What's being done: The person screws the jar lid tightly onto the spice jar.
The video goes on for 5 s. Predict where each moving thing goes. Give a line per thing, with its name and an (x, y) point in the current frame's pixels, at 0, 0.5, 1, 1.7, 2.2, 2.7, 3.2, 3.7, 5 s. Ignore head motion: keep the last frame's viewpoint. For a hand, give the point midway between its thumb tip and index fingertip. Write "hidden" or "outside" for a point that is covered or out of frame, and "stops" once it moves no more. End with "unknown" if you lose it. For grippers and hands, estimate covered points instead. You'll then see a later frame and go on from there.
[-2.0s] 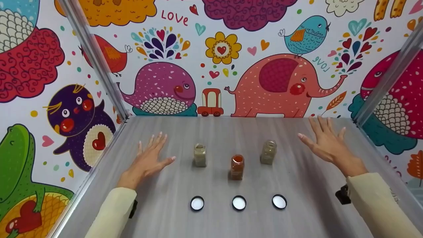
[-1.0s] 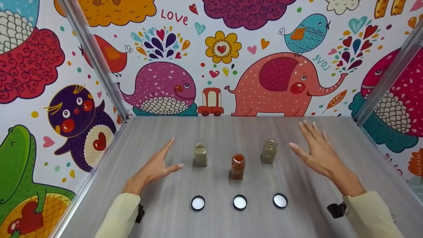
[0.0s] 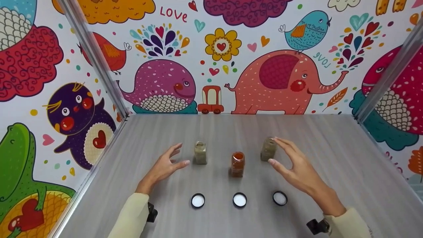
black jar lid with white liner: (198, 200) (198, 200) (198, 200) (198, 200) (198, 200) (198, 200) (198, 200) (198, 200) (203, 189)
left hand: (185, 156) (190, 157) (193, 154) (197, 152) (199, 151) (201, 152) stops
right hand: (272, 153) (258, 163) (234, 177) (216, 191) (206, 197) (200, 202) (198, 204) (199, 205) (202, 193)

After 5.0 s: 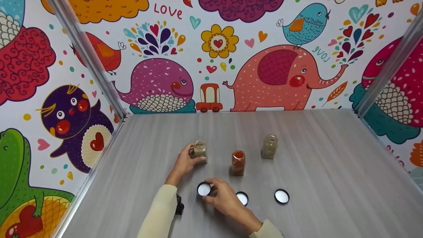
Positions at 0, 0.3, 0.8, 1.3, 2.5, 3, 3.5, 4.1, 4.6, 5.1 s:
black jar lid with white liner: (204, 189) (204, 181) (206, 177) (205, 167) (206, 149) (202, 145) (202, 143) (201, 144) (200, 142) (197, 143)
right hand: (203, 193) (203, 185) (205, 179) (203, 168) (202, 153) (200, 149) (200, 146) (198, 147) (198, 144) (195, 149)

